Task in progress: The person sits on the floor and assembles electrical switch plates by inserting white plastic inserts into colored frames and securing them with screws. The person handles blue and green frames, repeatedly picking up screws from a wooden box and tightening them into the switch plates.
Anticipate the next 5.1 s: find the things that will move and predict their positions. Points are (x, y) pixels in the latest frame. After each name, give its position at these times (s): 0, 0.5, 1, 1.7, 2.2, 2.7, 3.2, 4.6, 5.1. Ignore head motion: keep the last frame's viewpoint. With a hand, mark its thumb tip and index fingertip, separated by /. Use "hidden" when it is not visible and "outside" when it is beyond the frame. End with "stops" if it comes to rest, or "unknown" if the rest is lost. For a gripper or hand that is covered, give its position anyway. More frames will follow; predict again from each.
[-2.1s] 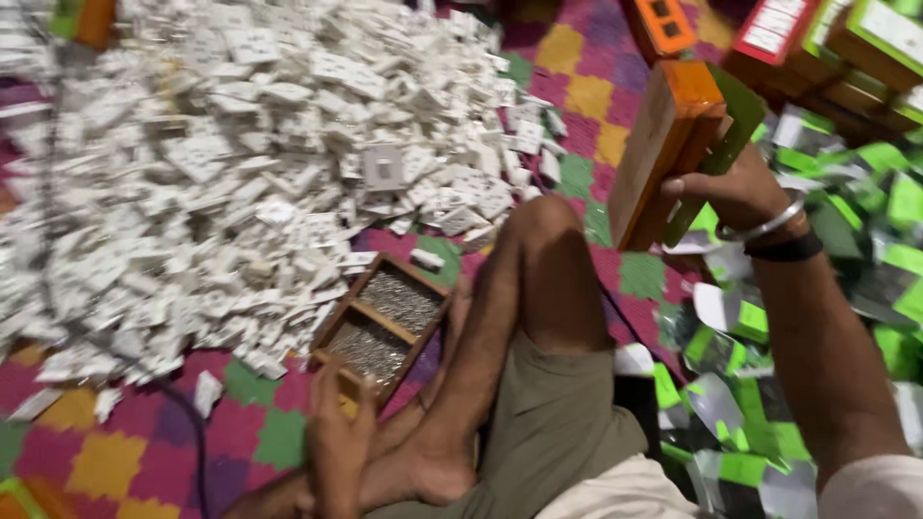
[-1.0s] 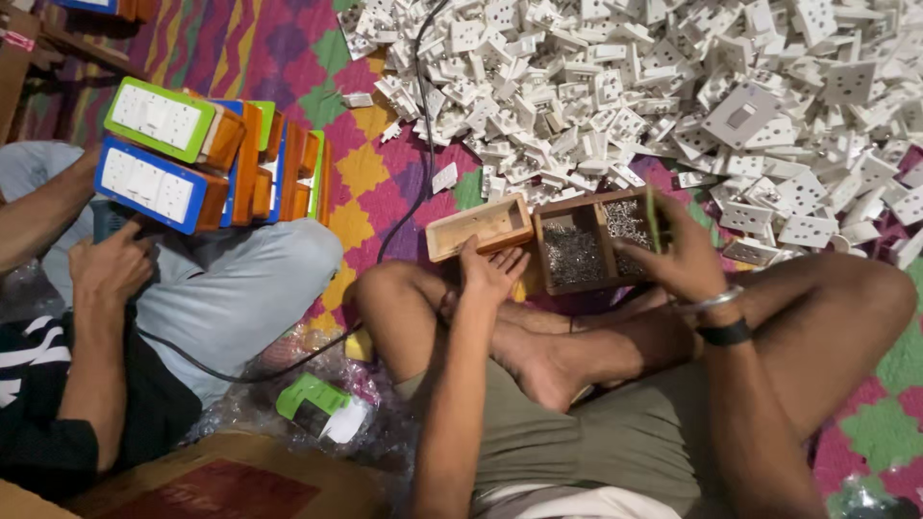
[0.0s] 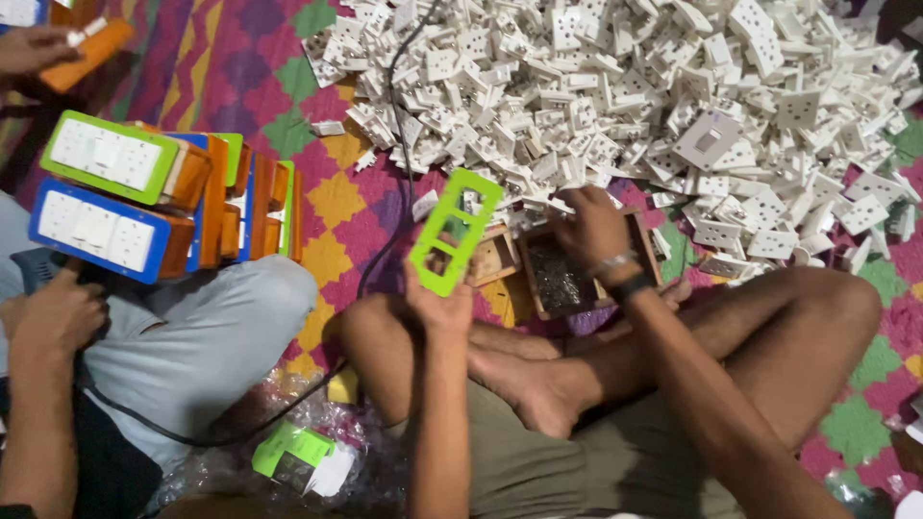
green three-slot switch frame: (456, 231) (530, 243) (547, 254) (543, 256) (550, 256) (552, 258) (556, 260) (538, 255) (569, 267)
white socket insert: hidden (565, 232) (517, 274) (519, 280) (528, 282) (530, 283) (531, 285) (516, 280) (539, 286)
left hand: (403, 259)/(430, 236) (474, 254)/(499, 235) (515, 264)/(521, 243) (500, 263)/(516, 245) (514, 263)/(524, 245) (515, 263)/(525, 246) (515, 266)/(527, 250) (495, 262)/(513, 247) (522, 268)/(543, 252)
right hand: (550, 212)/(557, 196) (586, 254)/(589, 246) (558, 299)/(556, 284) (616, 261)/(619, 254) (561, 293)/(557, 283) (551, 301)/(547, 295) (543, 305)/(540, 303) (611, 269)/(613, 262) (595, 276)/(600, 270)

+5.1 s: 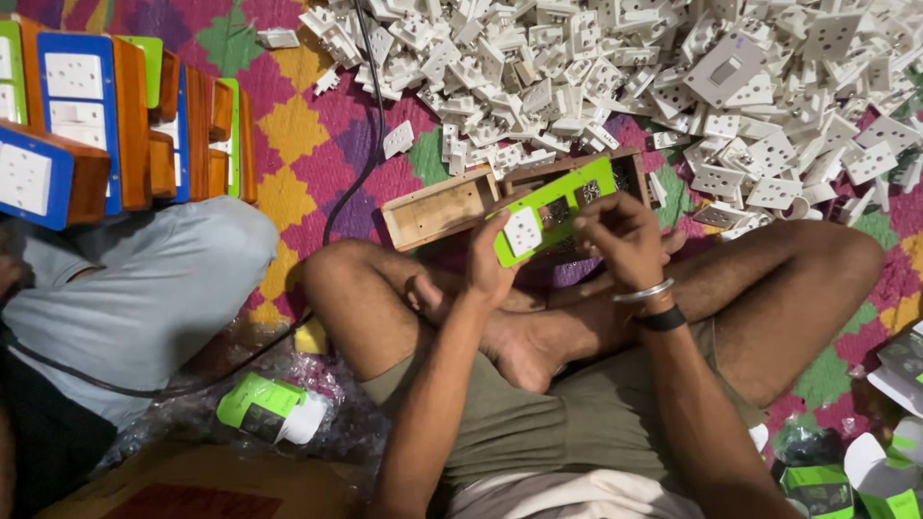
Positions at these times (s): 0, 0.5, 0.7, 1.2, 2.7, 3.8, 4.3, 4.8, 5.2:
green three-slot switch frame: (554, 211) (570, 213) (572, 214) (571, 213) (601, 198) (517, 155) (536, 163) (544, 164) (536, 162)
white socket insert: (522, 231) (530, 249) (535, 249) (537, 247) (569, 221) (498, 195) (511, 201) stops
left hand: (504, 212)/(527, 194) (528, 224)/(549, 206) (532, 226)/(553, 208) (528, 231)/(553, 209) (544, 244)/(560, 213) (486, 211)/(483, 195) (500, 216)/(496, 199) stops
right hand: (581, 221)/(587, 215) (548, 238)/(545, 233) (549, 236)/(547, 231) (552, 236)/(550, 229) (634, 169)/(623, 183) (548, 239)/(548, 236) (539, 212)/(535, 211) (538, 213)/(534, 210) (532, 216)/(535, 208)

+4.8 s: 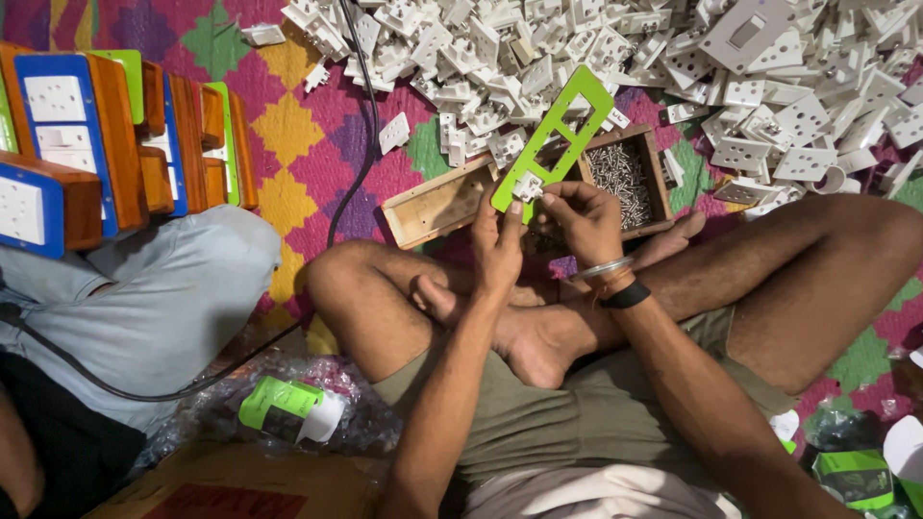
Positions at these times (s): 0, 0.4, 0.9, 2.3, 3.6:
green three-slot switch frame: (552, 144) (543, 142) (529, 142) (521, 140) (580, 159)
white socket insert: (526, 187) (520, 186) (510, 186) (503, 180) (548, 204)
left hand: (516, 204)/(510, 182) (511, 204)/(506, 188) (502, 203)/(495, 185) (495, 196)/(492, 179) (543, 211)/(536, 181)
right hand: (548, 196)/(544, 193) (542, 200)/(545, 192) (549, 223)/(535, 205) (541, 228)/(538, 222) (562, 195)/(561, 187)

